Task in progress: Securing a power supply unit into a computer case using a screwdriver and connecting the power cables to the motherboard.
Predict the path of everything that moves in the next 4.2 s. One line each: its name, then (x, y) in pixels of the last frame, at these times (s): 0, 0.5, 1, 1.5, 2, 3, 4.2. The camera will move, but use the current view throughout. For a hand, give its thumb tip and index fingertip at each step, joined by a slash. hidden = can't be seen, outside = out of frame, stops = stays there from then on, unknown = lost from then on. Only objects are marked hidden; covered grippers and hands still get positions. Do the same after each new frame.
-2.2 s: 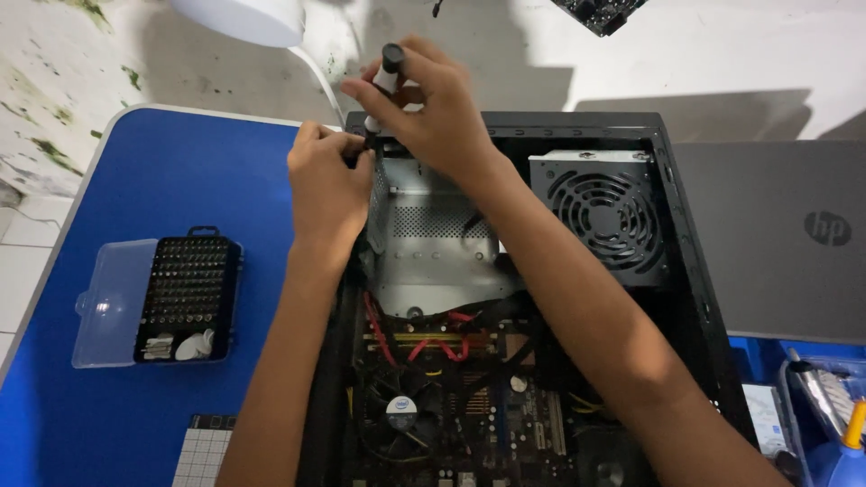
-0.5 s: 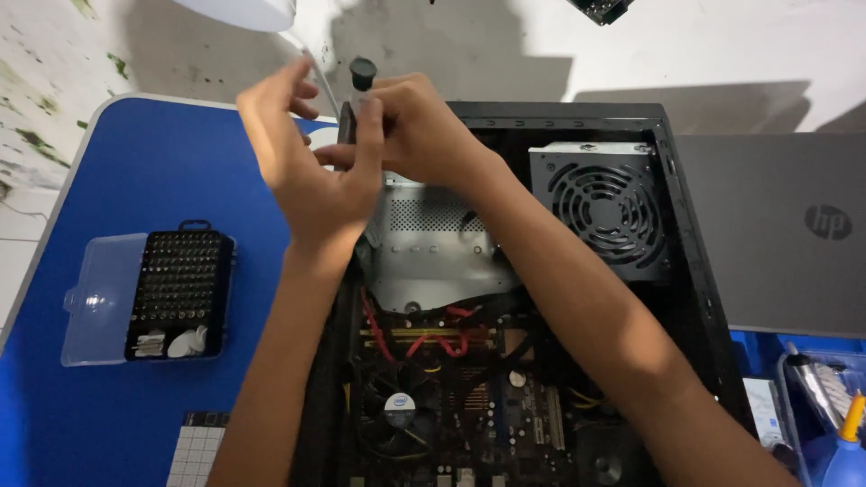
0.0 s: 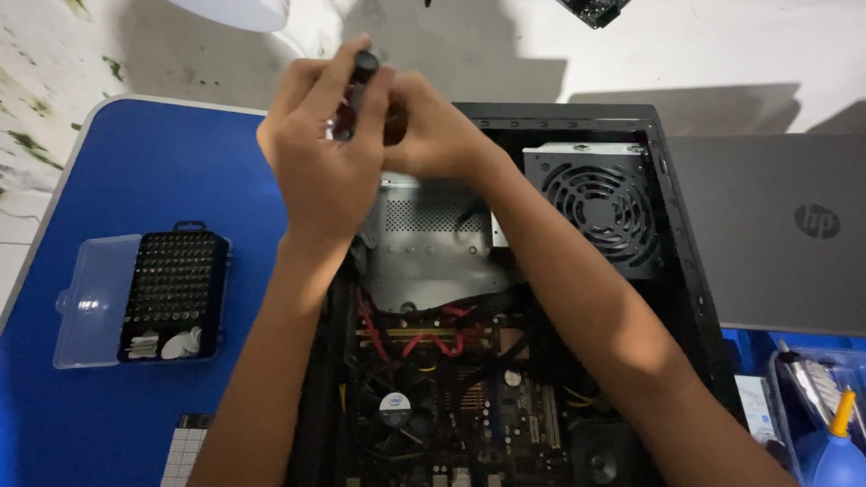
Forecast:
black and white screwdriver: (356, 89) (398, 109) (365, 95) (346, 103) (356, 93) (360, 104) (363, 92)
left hand: (385, 73)/(365, 39) (386, 84)/(382, 123) (388, 93)/(367, 101) (355, 108)/(373, 122) (358, 92)/(350, 96) (379, 108)/(354, 72) (362, 102)/(369, 103)
right hand: (348, 150)/(345, 136) (391, 75)/(358, 88) (382, 52)/(340, 50) (359, 100)/(309, 96) (354, 89)/(343, 72) (357, 77)/(347, 58) (351, 80)/(326, 72)

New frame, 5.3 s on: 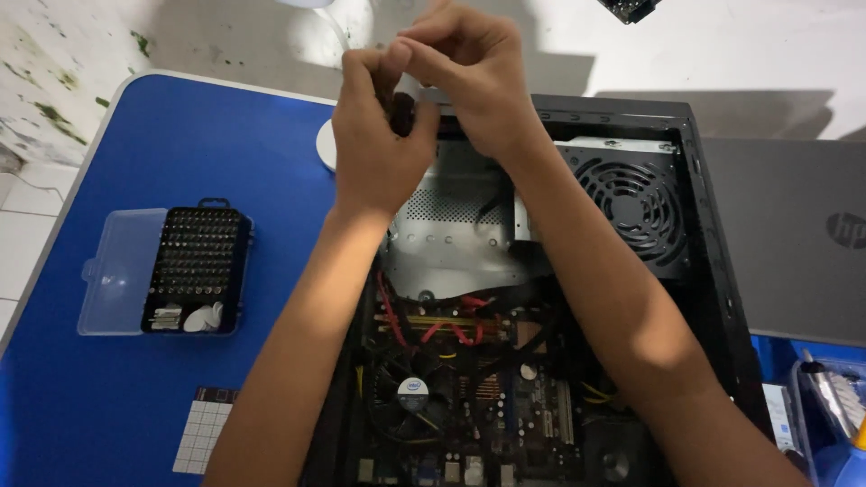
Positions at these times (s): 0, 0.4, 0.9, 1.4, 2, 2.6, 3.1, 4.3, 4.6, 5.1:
black and white screwdriver: (406, 92) (395, 90) (392, 90) (397, 89) (390, 84) (396, 66) (409, 70) (412, 68) (403, 76) (412, 75)
left hand: (423, 95)/(396, 86) (410, 80)/(402, 101) (415, 72)/(403, 85) (429, 87)/(398, 135) (422, 77)/(418, 51) (400, 81)/(422, 76) (407, 81)/(409, 94) (410, 93)/(403, 92) (402, 104)/(412, 82) (406, 106)/(414, 112)
right hand: (402, 48)/(406, 50) (396, 57)/(396, 40) (394, 68)/(397, 44) (388, 74)/(394, 32) (391, 79)/(401, 46) (394, 70)/(383, 35) (392, 78)/(411, 47) (397, 75)/(427, 64) (416, 66)/(393, 56) (410, 73)/(405, 70)

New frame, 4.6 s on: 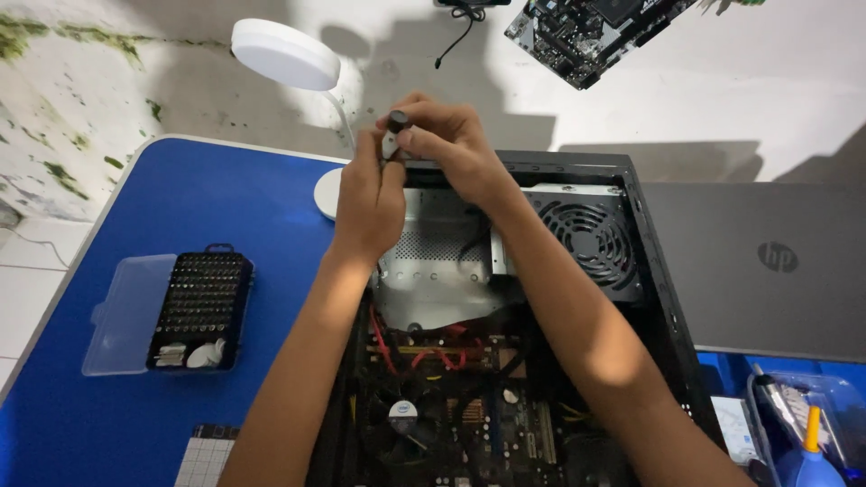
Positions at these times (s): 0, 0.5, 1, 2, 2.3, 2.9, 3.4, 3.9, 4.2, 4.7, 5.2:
black and white screwdriver: (391, 141) (398, 140) (412, 136) (532, 154) (585, 178) (580, 187) (580, 186) (580, 195) (591, 217) (604, 250) (595, 274)
left hand: (391, 162)/(398, 145) (394, 163)/(401, 167) (394, 164)/(395, 153) (479, 222)/(470, 211) (529, 249)/(521, 246) (521, 246)/(514, 247) (523, 248)/(513, 249) (519, 247)/(511, 250) (532, 277)/(526, 274) (544, 316)/(541, 311) (522, 336)/(501, 304)
right hand: (401, 134)/(383, 127) (397, 139)/(393, 137) (378, 148)/(379, 122) (544, 91)/(542, 138) (613, 113)/(591, 158) (605, 128)/(586, 171) (573, 155)/(572, 193) (580, 168)/(578, 197) (582, 194)/(574, 215) (587, 236)/(581, 251) (569, 281)/(572, 291)

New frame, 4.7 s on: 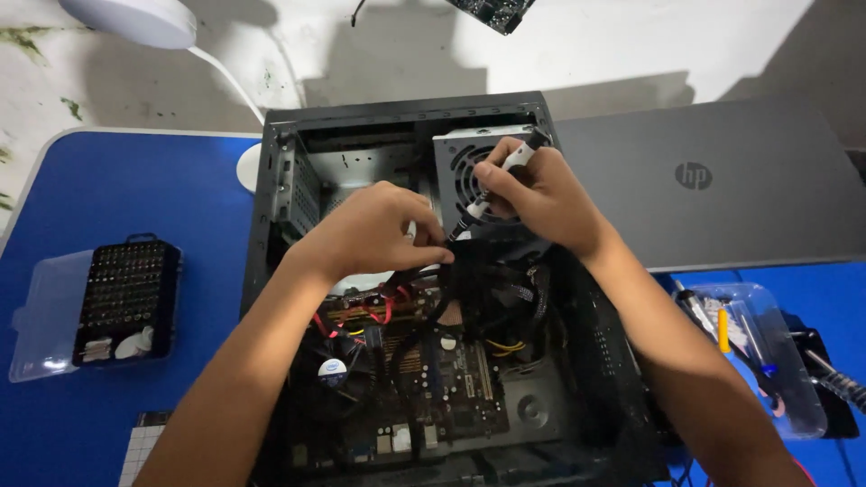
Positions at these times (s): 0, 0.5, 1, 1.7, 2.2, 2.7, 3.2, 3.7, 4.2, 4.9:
black and white screwdriver: (498, 183) (483, 204) (463, 238) (446, 264) (436, 266) (438, 264) (442, 264) stops
left hand: (446, 255)/(443, 251) (426, 277)/(413, 252) (440, 281)/(419, 260) (433, 282)/(406, 261) (423, 288)/(407, 251) (434, 280)/(426, 259) (421, 301)/(403, 261) (408, 317)/(393, 281) (396, 307)/(384, 288) (422, 331)/(389, 291)
right hand: (478, 170)/(479, 187) (458, 214)/(464, 225) (442, 256)/(444, 254) (431, 287)/(436, 280) (418, 298)/(437, 278) (422, 306)/(450, 279) (425, 287)/(436, 278) stops

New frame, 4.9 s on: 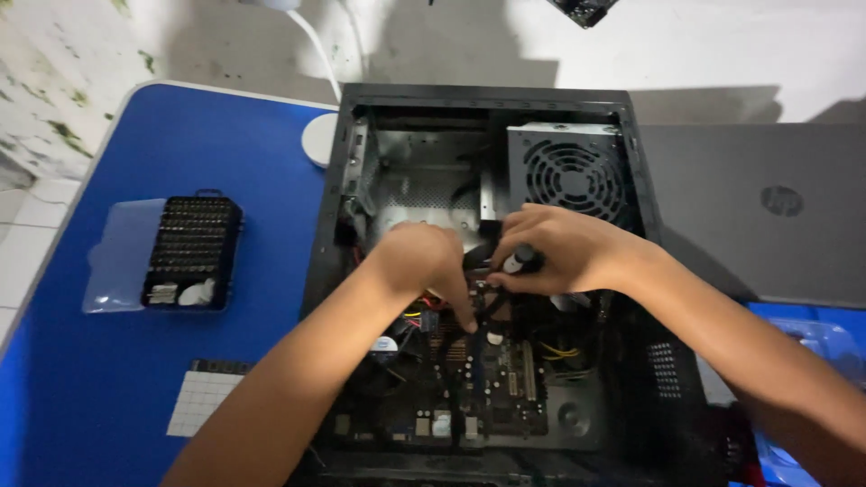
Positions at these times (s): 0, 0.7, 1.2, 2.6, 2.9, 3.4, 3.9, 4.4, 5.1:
black and white screwdriver: (516, 261) (515, 261) (514, 262) (514, 259) (509, 260) (511, 250) (497, 249) (513, 250) (519, 254)
left hand: (477, 322)/(444, 277) (458, 307)/(426, 260) (468, 295)/(436, 260) (512, 283)/(494, 254) (513, 284)/(499, 263) (515, 280)/(512, 255) (493, 270)/(513, 248) (508, 263)/(506, 245) (512, 269)/(505, 256)
right hand: (496, 277)/(501, 273) (496, 284)/(493, 274) (493, 284)/(497, 277) (483, 286)/(502, 262) (502, 293)/(511, 273) (491, 280)/(513, 264) (497, 275)/(521, 258) (500, 274)/(520, 251) (501, 284)/(520, 243)

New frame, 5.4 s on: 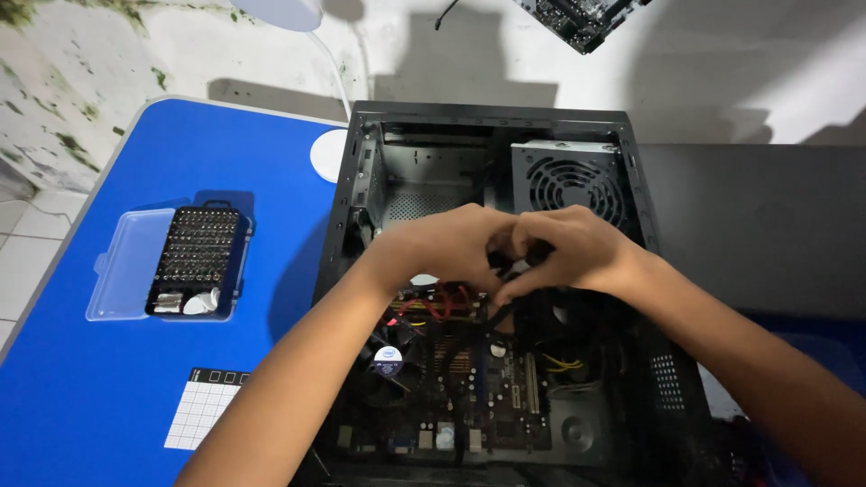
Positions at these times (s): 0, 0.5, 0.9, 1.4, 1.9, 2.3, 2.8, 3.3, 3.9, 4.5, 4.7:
left hand: (505, 303)/(516, 264) (499, 291)/(500, 271) (503, 291)/(509, 266) (509, 288)/(507, 263) (505, 297)/(511, 259) (499, 286)/(501, 271) (500, 284)/(506, 270) (508, 286)/(508, 270) (508, 282)/(517, 263) (509, 287)/(521, 262) (504, 280)/(510, 265)
right hand: (505, 295)/(527, 255) (513, 274)/(511, 267) (506, 279)/(517, 262) (514, 265)/(516, 246) (509, 263)/(533, 253) (512, 277)/(511, 268) (515, 277)/(513, 268) (515, 275)/(507, 259) (516, 273)/(511, 253) (516, 282)/(530, 254) (516, 275)/(510, 260)

